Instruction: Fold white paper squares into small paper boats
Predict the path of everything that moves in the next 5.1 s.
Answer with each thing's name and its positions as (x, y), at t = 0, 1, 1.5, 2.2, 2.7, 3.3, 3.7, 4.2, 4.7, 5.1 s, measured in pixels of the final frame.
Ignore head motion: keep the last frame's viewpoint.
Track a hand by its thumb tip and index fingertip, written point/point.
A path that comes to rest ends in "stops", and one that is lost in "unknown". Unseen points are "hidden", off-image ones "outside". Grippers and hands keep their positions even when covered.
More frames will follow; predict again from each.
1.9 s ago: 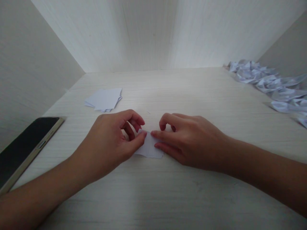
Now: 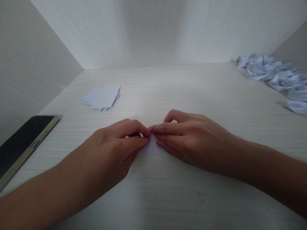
small folded white paper: (153, 145) (156, 145) (151, 144) (158, 140) (162, 144) (166, 149) (165, 150) (164, 153) (160, 154) (160, 154)
left hand: (138, 139)/(151, 146) (138, 152)/(153, 153) (144, 167)/(148, 156) (157, 175)/(151, 167) (150, 137)/(141, 140) (156, 164)/(157, 159) (157, 167)/(159, 158) (157, 163)/(158, 157) (158, 161)/(157, 160) (152, 150)/(157, 156)
right hand: (159, 140)/(154, 142) (166, 145)/(157, 144) (160, 154)/(156, 147) (163, 132)/(163, 120) (158, 132)/(164, 125) (161, 135)/(157, 128) (162, 132)/(160, 126) (165, 139)/(161, 140) (170, 145)/(162, 151) (172, 150)/(164, 158)

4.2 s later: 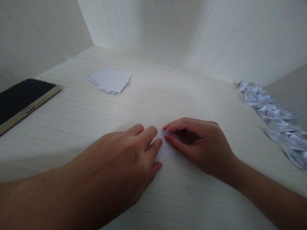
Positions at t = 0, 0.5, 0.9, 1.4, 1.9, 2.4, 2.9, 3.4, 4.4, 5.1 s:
small folded white paper: (165, 147) (162, 147) (161, 147) (161, 147) (162, 148) (161, 148) (160, 142) (161, 144) (158, 141) (160, 143)
left hand: (159, 154)/(157, 150) (160, 153)/(157, 152) (156, 142)/(157, 149) (151, 144)/(159, 149) (151, 143)/(159, 153) (156, 156)/(161, 154) (156, 160)/(165, 152) (152, 173)/(166, 149) (152, 169)/(163, 149) (162, 184)/(162, 153)
right hand: (168, 135)/(165, 135) (173, 141)/(164, 145) (173, 146)/(165, 151) (170, 147)/(165, 150) (170, 147)/(160, 148) (168, 147)/(164, 153) (169, 146)/(159, 154) (167, 145)/(159, 152) unknown

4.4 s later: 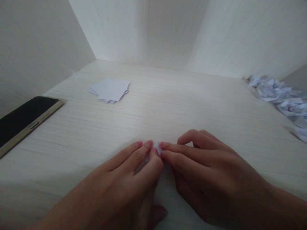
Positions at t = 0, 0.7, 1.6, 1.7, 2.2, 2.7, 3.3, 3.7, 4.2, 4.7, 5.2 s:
small folded white paper: (158, 150) (161, 153) (167, 167) (164, 168) (166, 155) (160, 151) (190, 172) (185, 179) (188, 182) (188, 184) (186, 192)
left hand: (153, 185)/(165, 160) (165, 204)/(165, 163) (164, 176)/(163, 155) (162, 180)/(164, 157) (168, 155)/(168, 146) (187, 114)/(177, 110) (198, 212)/(171, 167) outside/(178, 161) outside/(190, 151) outside/(190, 147) outside/(180, 176)

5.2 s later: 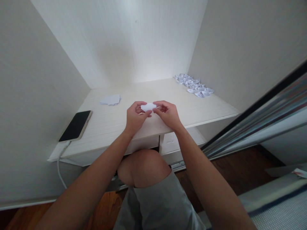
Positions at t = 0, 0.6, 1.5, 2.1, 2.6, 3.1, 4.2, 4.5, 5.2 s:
small folded white paper: (149, 107) (150, 109) (149, 110) (151, 112) (151, 111) (151, 112) (150, 112) stops
left hand: (152, 111)/(146, 104) (153, 112)/(150, 108) (154, 112)/(146, 99) (151, 112)/(147, 103) (147, 110)/(143, 103) (151, 113)/(149, 110) stops
right hand: (153, 110)/(151, 104) (153, 111)/(150, 105) (152, 111)/(152, 104) (155, 111)/(155, 106) (156, 110)/(159, 106) (152, 111)/(152, 110) (153, 113)/(151, 111) (152, 112)/(151, 113) (150, 112)/(147, 112)

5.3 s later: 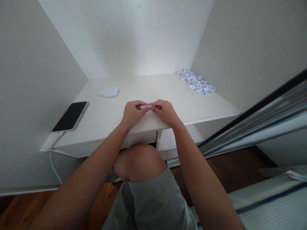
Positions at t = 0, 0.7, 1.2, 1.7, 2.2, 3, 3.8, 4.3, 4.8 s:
left hand: (152, 106)/(149, 106) (151, 106)/(149, 105) (150, 106)/(150, 105) (148, 104)/(147, 104) (148, 105)/(147, 104) (149, 107)/(148, 107) (150, 109)/(148, 105) (146, 104)/(144, 103) (149, 100)/(146, 99)
right hand: (149, 106)/(146, 106) (152, 105)/(147, 105) (152, 106)/(146, 107) (151, 105)/(149, 104) (151, 104)/(149, 107) (153, 106)/(150, 109) (152, 108)/(153, 112) (148, 107)/(150, 106) (145, 107)/(145, 104)

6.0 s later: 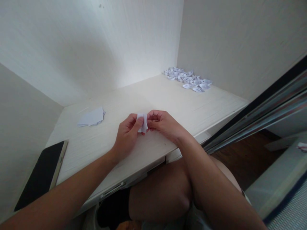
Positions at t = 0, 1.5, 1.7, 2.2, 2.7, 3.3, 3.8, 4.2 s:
small folded white paper: (142, 123) (145, 123) (146, 124) (146, 130) (142, 127) (141, 122) (147, 114) (148, 117)
left hand: (143, 116)/(145, 122) (149, 122)/(147, 120) (150, 124)/(148, 121) (150, 125)/(147, 120) (145, 121)/(140, 117) (142, 116)/(137, 114) (147, 124)/(141, 110) (144, 119)/(144, 115)
right hand: (140, 123)/(145, 121) (145, 119)/(145, 114) (146, 122)/(147, 115) (148, 123)/(149, 116) (145, 137)/(144, 119) (141, 126)/(150, 121) (149, 115)/(160, 110) (147, 121)/(158, 114)

